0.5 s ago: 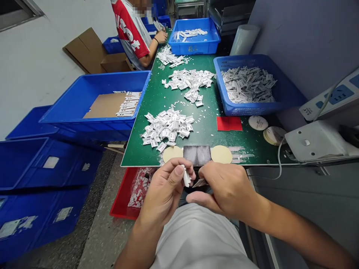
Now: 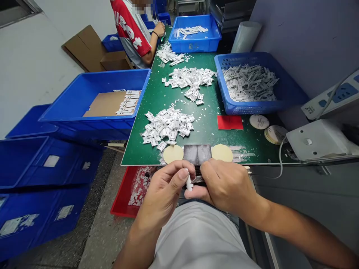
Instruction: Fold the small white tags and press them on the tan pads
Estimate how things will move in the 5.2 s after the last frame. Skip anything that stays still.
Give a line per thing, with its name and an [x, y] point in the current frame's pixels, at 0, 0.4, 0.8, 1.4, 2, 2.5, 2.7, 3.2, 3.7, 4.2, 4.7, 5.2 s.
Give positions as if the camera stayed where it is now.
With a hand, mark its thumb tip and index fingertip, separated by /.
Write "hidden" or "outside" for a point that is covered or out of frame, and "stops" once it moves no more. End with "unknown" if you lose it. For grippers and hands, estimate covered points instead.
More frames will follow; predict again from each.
small trimming knife with pale handle: [200, 179] [200, 180] [201, 181] [247, 193] [245, 193] [208, 180] [200, 183] [195, 179] [194, 176] [194, 179] [201, 180] [193, 181]
small white plastic tag: hidden hidden hidden hidden [206, 116] [184, 177] [183, 166] [182, 175] [182, 174] [181, 173] [184, 171] [183, 180]
left hand: [186, 169]/[192, 173] [187, 168]/[193, 173] [190, 167]/[195, 172] [186, 102]/[184, 102] [207, 112]/[209, 113] [188, 172]/[192, 168] [182, 166]/[182, 159] [183, 170]/[180, 166] [183, 168]/[180, 166] [181, 169]/[177, 165] [182, 170]/[185, 162] [185, 171]/[186, 166]
right hand: [187, 197]/[205, 180] [190, 189]/[209, 182] [190, 192]/[209, 183] [250, 194]/[235, 195] [238, 181]/[232, 185] [192, 181]/[193, 183] [188, 183]/[191, 188] [183, 194]/[202, 181] [185, 186]/[204, 180] [185, 184]/[205, 182] [187, 180]/[191, 192] [182, 194]/[200, 180]

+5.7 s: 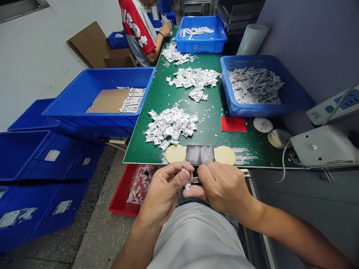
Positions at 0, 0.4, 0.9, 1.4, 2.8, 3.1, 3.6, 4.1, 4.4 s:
small trimming knife with pale handle: [196, 180] [197, 181] [230, 180] [253, 200] [204, 179] [204, 179] [204, 182] [213, 180] [204, 184]
small white plastic tag: hidden hidden hidden hidden [191, 177] [191, 177] [192, 176] [194, 177] [194, 183]
left hand: [189, 171]/[190, 168] [190, 169]/[192, 169] [186, 115]/[187, 114] [202, 96]/[203, 95] [192, 173]/[189, 168] [192, 172]/[189, 169] [192, 171]/[189, 167] [196, 172]/[201, 166] [191, 164]/[203, 178]
right hand: [186, 191]/[205, 182] [189, 190]/[207, 184] [234, 182]/[227, 194] [246, 178]/[240, 183] [193, 192]/[214, 182] [195, 192]/[215, 183] [195, 191]/[216, 186] [201, 180]/[204, 197] [194, 203]/[205, 184]

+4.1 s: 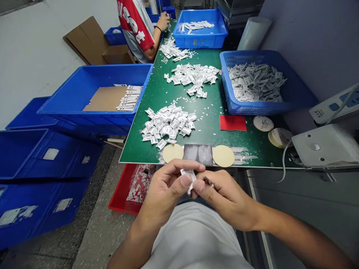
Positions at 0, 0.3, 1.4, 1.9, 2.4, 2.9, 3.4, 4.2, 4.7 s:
small trimming knife with pale handle: [209, 182] [199, 187] [199, 188] [248, 191] [246, 203] [236, 176] [198, 182] [197, 180] [200, 186]
small white plastic tag: [189, 179] [188, 187] [190, 186] hidden hidden hidden hidden hidden hidden
small white plastic tag: hidden hidden hidden hidden hidden [187, 143] [183, 176] [182, 176] [185, 174]
left hand: [190, 175]/[196, 168] [186, 166]/[198, 181] [187, 166]/[197, 182] [186, 102]/[179, 108] unknown
right hand: [196, 183]/[199, 200] [187, 208]/[201, 187] [190, 200]/[207, 192] [247, 190]/[238, 196] [243, 181]/[233, 178] [227, 177]/[223, 172] [185, 198]/[207, 183] [186, 195]/[208, 182] [188, 194]/[199, 193]

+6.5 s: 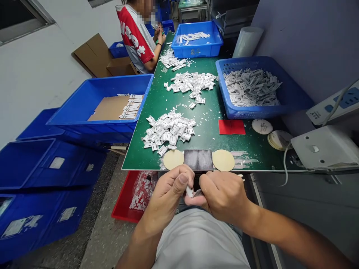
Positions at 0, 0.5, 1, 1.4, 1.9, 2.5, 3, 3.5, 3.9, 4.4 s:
small trimming knife with pale handle: [199, 192] [252, 202] [253, 197] [193, 194] [189, 196] [197, 190] [194, 192] [193, 188] [193, 192] [204, 193]
small white plastic tag: [192, 105] [192, 105] [201, 110] [177, 189] [172, 192] [169, 181] [182, 187] [181, 187] [183, 186] [185, 186]
left hand: [186, 170]/[189, 187] [188, 107]/[183, 111] [200, 113]/[202, 114] [172, 186]/[170, 191] [121, 191]/[122, 196] [167, 175]/[171, 168] [183, 180]/[184, 177] [182, 180]/[183, 177] [183, 179]/[184, 176] [182, 180]/[189, 174]
right hand: [190, 202]/[206, 194] [251, 198]/[239, 204] [248, 181]/[235, 180] [179, 192]/[181, 200] [174, 194]/[179, 204] [185, 197]/[187, 190] [181, 206]/[201, 192] [181, 205]/[203, 191] [183, 202]/[205, 194] [190, 192]/[193, 204]

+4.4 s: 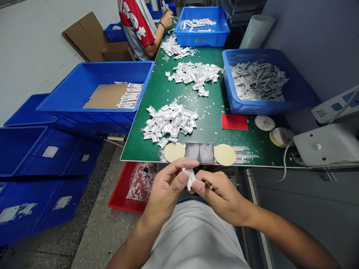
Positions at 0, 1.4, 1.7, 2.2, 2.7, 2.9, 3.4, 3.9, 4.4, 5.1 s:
small trimming knife with pale handle: [208, 185] [198, 186] [198, 186] [199, 186] [199, 189] [200, 192] [241, 194] [249, 204] [232, 177] [204, 176]
small white plastic tag: [190, 178] [189, 189] [189, 189] [189, 189] [190, 188] [191, 187] hidden hidden hidden hidden
small white plastic tag: hidden hidden hidden hidden hidden hidden hidden hidden [190, 156] [191, 173]
left hand: [187, 172]/[193, 167] [185, 169]/[195, 185] [185, 170]/[194, 185] [185, 169]/[194, 186] [185, 168]/[193, 184] [187, 169]/[196, 182] [186, 101]/[181, 104] [208, 82]/[203, 81] [191, 149]/[188, 145] [192, 166]/[187, 166]
right hand: [195, 184]/[196, 195] [189, 203]/[204, 187] [190, 203]/[206, 188] [190, 202]/[207, 190] [193, 202]/[208, 191] [194, 201]/[208, 193] [237, 193]/[229, 196] [242, 186]/[238, 193] [224, 183]/[222, 181] [196, 191]/[215, 179]

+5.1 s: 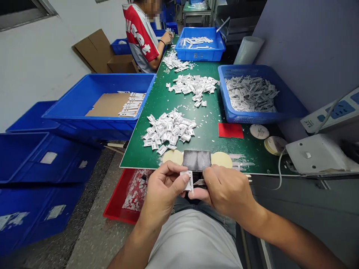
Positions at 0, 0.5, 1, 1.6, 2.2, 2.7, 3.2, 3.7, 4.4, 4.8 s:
small trimming knife with pale handle: [200, 182] [200, 188] [211, 186] [199, 189] [199, 189] [199, 190] [201, 192] [224, 188] [248, 209] [229, 187]
small white plastic tag: [187, 180] [188, 180] [192, 184] [189, 193] [191, 193] [191, 193] [192, 192] hidden hidden hidden
small white plastic tag: [204, 103] [204, 103] [204, 103] [204, 103] [204, 103] [204, 103] [204, 103] [204, 103] [200, 131] [196, 164]
left hand: [188, 173]/[184, 173] [189, 173]/[185, 172] [187, 172]/[197, 175] [184, 172]/[190, 191] [185, 171]/[190, 192] [187, 172]/[192, 190] [187, 170]/[192, 189] [179, 121]/[177, 124] [219, 98]/[215, 96] [196, 160]/[193, 158]
right hand: [191, 197]/[210, 185] [192, 195]/[212, 191] [197, 187]/[199, 198] [189, 207]/[204, 189] [192, 206]/[206, 190] [191, 200]/[207, 190] [193, 201]/[210, 195] [221, 192]/[224, 203] [244, 189]/[234, 195] [218, 190]/[216, 189]

